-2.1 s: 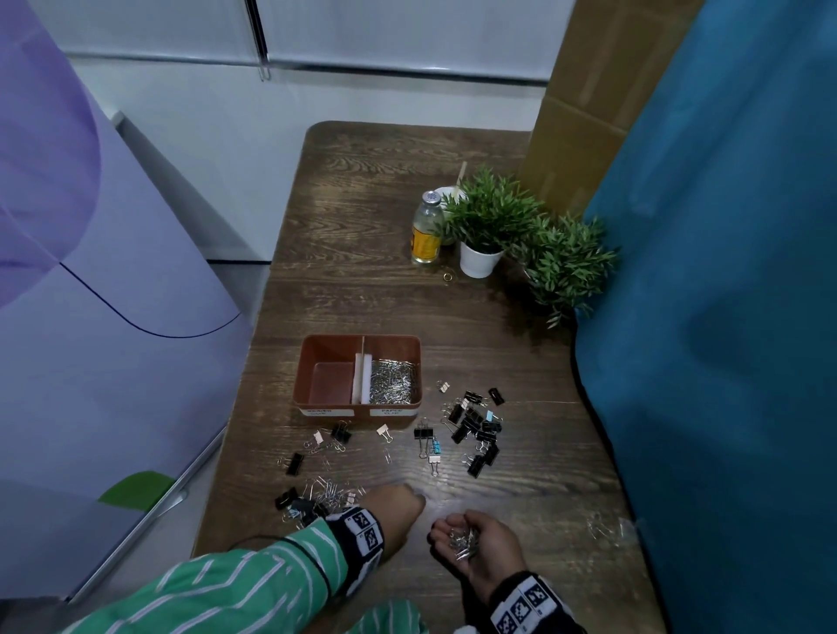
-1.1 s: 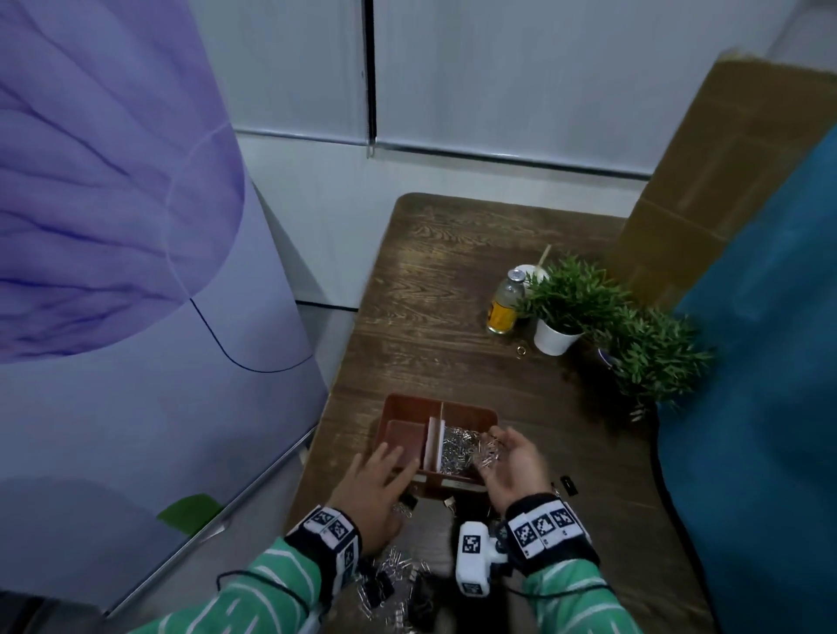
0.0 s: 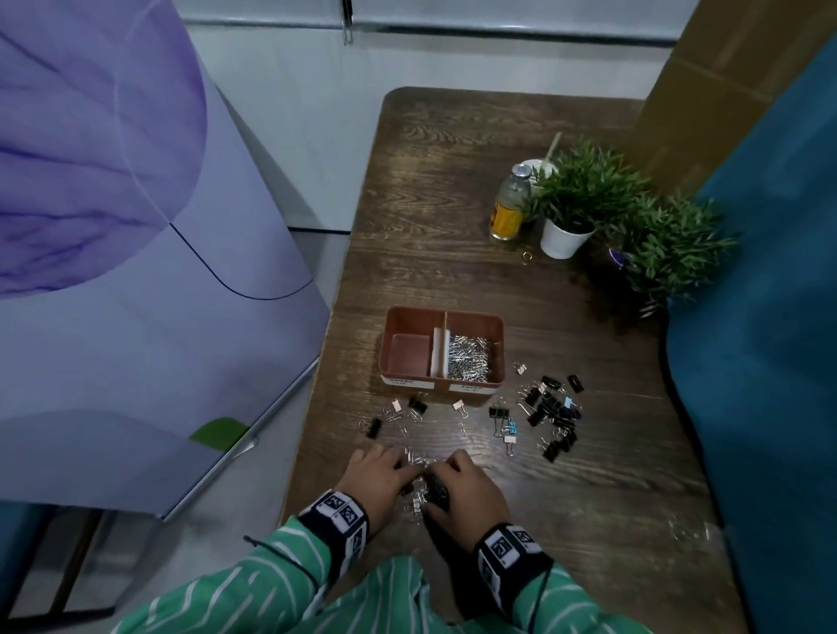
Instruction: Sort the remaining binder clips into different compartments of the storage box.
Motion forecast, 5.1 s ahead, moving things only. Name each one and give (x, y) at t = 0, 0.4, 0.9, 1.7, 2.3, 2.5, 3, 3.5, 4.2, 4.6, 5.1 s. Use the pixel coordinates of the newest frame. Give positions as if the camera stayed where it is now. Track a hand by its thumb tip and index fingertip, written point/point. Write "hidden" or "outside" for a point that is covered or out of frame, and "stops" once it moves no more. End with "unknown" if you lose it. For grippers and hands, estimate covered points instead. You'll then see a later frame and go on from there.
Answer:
black binder clip: (438, 492) (450, 484) (487, 449) (475, 443) stops
cluster of black binder clips: hidden hidden hidden hidden hidden hidden (379, 468) (385, 454) (388, 447) stops
left hand: (404, 496)/(420, 467) (404, 478)/(409, 458) (427, 519)/(439, 463) (420, 463)/(412, 461) (422, 440)/(416, 444) (418, 445)/(422, 441) (370, 515)/(383, 486) (371, 499)/(381, 452) (387, 514)/(408, 457) (406, 503)/(414, 446) (400, 509)/(414, 471)
right hand: (425, 508)/(429, 474) (442, 491)/(435, 493) (488, 464)/(489, 448) (432, 510)/(433, 455) (420, 525)/(421, 469) (432, 529)/(450, 476) (426, 502)/(409, 476) (422, 498)/(410, 482) (434, 490)/(420, 448) (436, 487)/(428, 458) (435, 481)/(421, 457)

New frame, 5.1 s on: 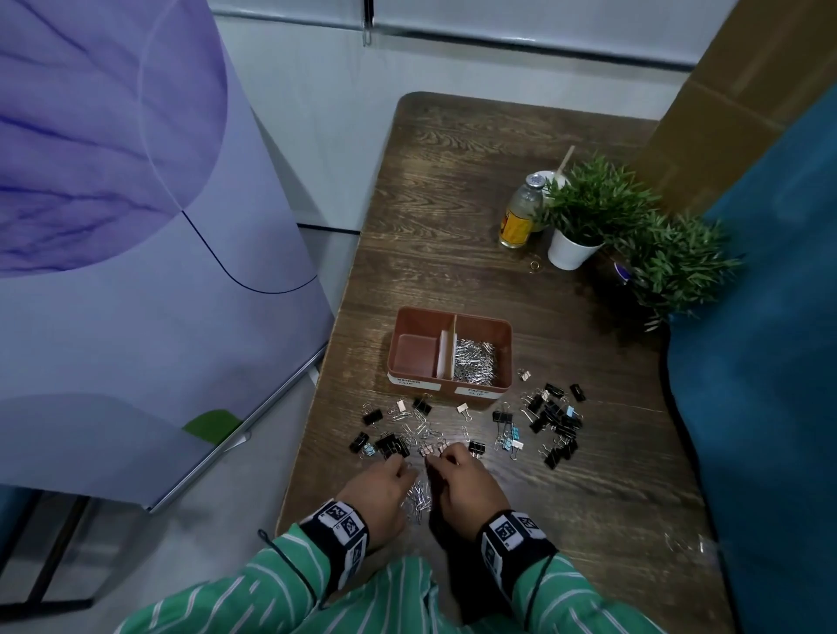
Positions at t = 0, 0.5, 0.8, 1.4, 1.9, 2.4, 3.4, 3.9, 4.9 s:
bunch of silver paper clips: (418, 497) (418, 497) (418, 497) (418, 497) (420, 500) (425, 502) (437, 494) (459, 481) (504, 528)
small pale pink binder clip: hidden hidden (431, 484) (460, 467) (496, 457) stops
left hand: (403, 508)/(417, 471) (401, 515)/(426, 467) (395, 517)/(408, 476) (397, 507)/(417, 479) (402, 512)/(416, 460) (412, 514)/(421, 477) (393, 523)/(404, 507) (457, 481)/(462, 477) (421, 548)/(409, 481)
right hand: (438, 482)/(424, 458) (438, 498)/(429, 496) (460, 516)/(439, 488) (465, 467)/(463, 470) (438, 543)/(435, 476) (452, 497)/(441, 482) (466, 493)/(453, 487) (465, 464)/(448, 474) (493, 502)/(473, 514)

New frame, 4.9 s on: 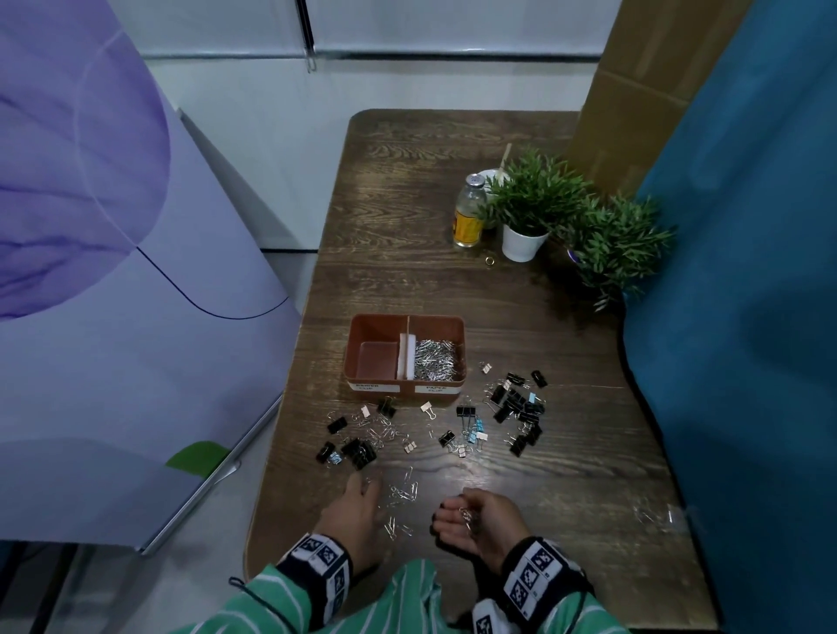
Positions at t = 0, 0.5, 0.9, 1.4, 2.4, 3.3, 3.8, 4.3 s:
bunch of silver paper clips: (468, 519) (435, 521) (468, 496) (430, 492) (450, 514) (469, 514) (432, 496) (441, 534)
left hand: (392, 549)/(378, 484) (387, 513)/(384, 466) (400, 522)/(406, 474) (395, 513)/(406, 478) (397, 486)/(397, 485) (378, 507)/(392, 461) (392, 498)/(414, 460) (391, 513)/(411, 481)
right hand: (461, 496)/(442, 510) (429, 498)/(408, 510) (466, 477)/(450, 480) (429, 472)/(410, 483) (447, 491)/(430, 501) (466, 492)/(449, 500) (431, 480)/(413, 483) (437, 508)/(422, 521)

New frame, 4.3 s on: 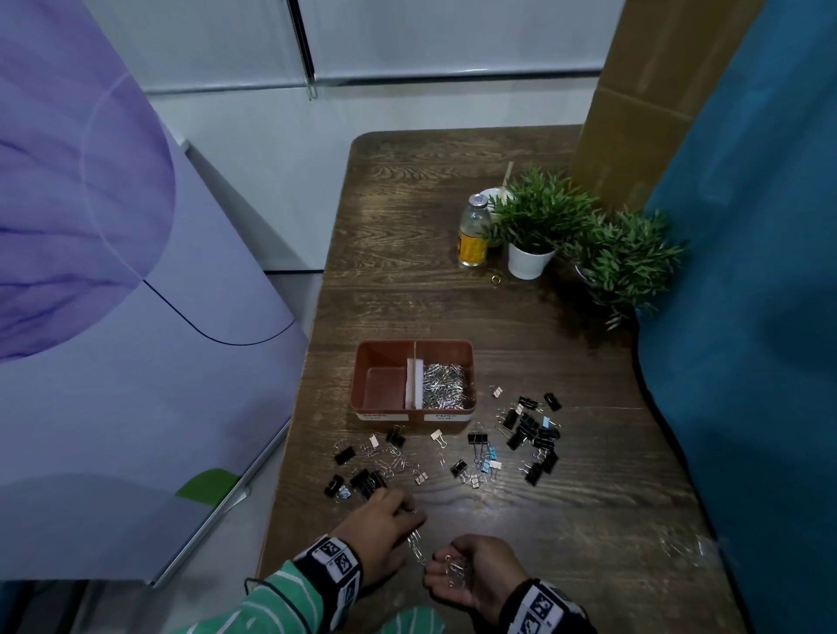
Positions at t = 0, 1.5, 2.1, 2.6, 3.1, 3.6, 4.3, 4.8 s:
bunch of silver paper clips: (456, 573) (460, 526) (494, 566) (447, 544) (489, 532) (498, 552) (480, 555) (458, 543)
left hand: (403, 551)/(423, 516) (454, 519)/(454, 508) (398, 555)/(405, 521) (416, 546)/(422, 525) (407, 565)/(418, 541) (409, 548)/(407, 541) (402, 565)/(402, 551) (449, 525)/(450, 520)
right hand: (452, 545)/(436, 560) (442, 500)/(431, 496) (480, 537)/(465, 555) (438, 524)/(425, 530) (483, 509)/(472, 518) (495, 524)/(482, 535) (478, 529)/(460, 539) (450, 516)/(434, 517)

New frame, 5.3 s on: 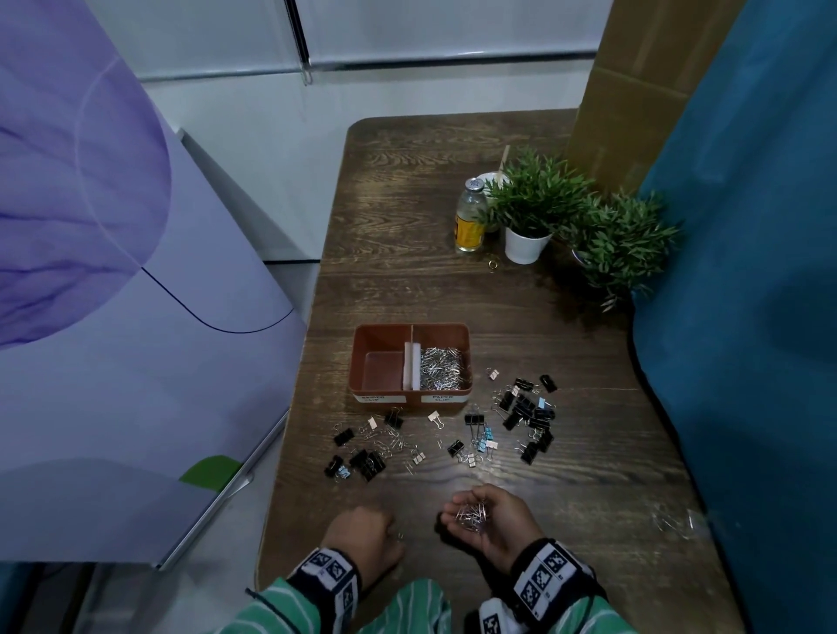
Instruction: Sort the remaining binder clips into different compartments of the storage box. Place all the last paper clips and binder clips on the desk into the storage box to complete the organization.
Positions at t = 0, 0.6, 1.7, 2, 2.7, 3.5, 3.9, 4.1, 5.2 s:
bunch of silver paper clips: (472, 516) (469, 521) (457, 363) (432, 364) hidden hidden hidden hidden hidden
cluster of black binder clips: (368, 464) (368, 464) (368, 464) (368, 464) (368, 464) (367, 477) (370, 483) stops
left hand: (403, 545)/(380, 536) (400, 526)/(392, 519) (400, 393)/(383, 316) (400, 393)/(384, 318) (359, 448)/(349, 416) (374, 488)/(374, 478) (363, 439)/(366, 421) (364, 447)/(371, 423) (373, 465)/(369, 462)
right hand: (471, 495)/(452, 502) (471, 498)/(451, 507) (468, 347)/(452, 348) (464, 348)/(451, 346) (423, 465)/(422, 443) (402, 450)/(382, 434) (383, 462)/(373, 428) (386, 465)/(379, 442) (407, 470)/(402, 456)

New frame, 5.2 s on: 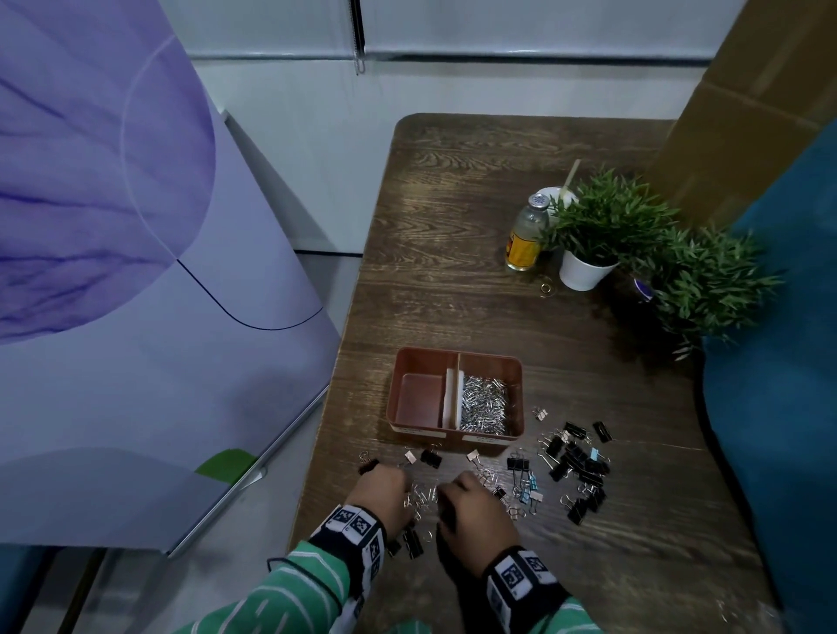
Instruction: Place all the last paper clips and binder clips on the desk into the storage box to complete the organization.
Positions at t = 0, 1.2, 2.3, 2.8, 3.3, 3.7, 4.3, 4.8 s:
bunch of silver paper clips: (422, 499) (434, 500) (485, 500) (508, 475) hidden hidden hidden hidden
left hand: (404, 503)/(399, 498) (445, 512)/(426, 469) (473, 506)/(476, 503) (426, 452)/(435, 451) (415, 502)/(421, 489) (426, 510)/(424, 502) (440, 520)/(445, 492) (430, 518)/(426, 508)
right hand: (443, 516)/(437, 498) (459, 505)/(442, 492) (482, 479)/(470, 485) (503, 441)/(474, 443) (519, 443)/(509, 444) (478, 520)/(471, 508) (455, 517)/(453, 489) (451, 520)/(450, 511)

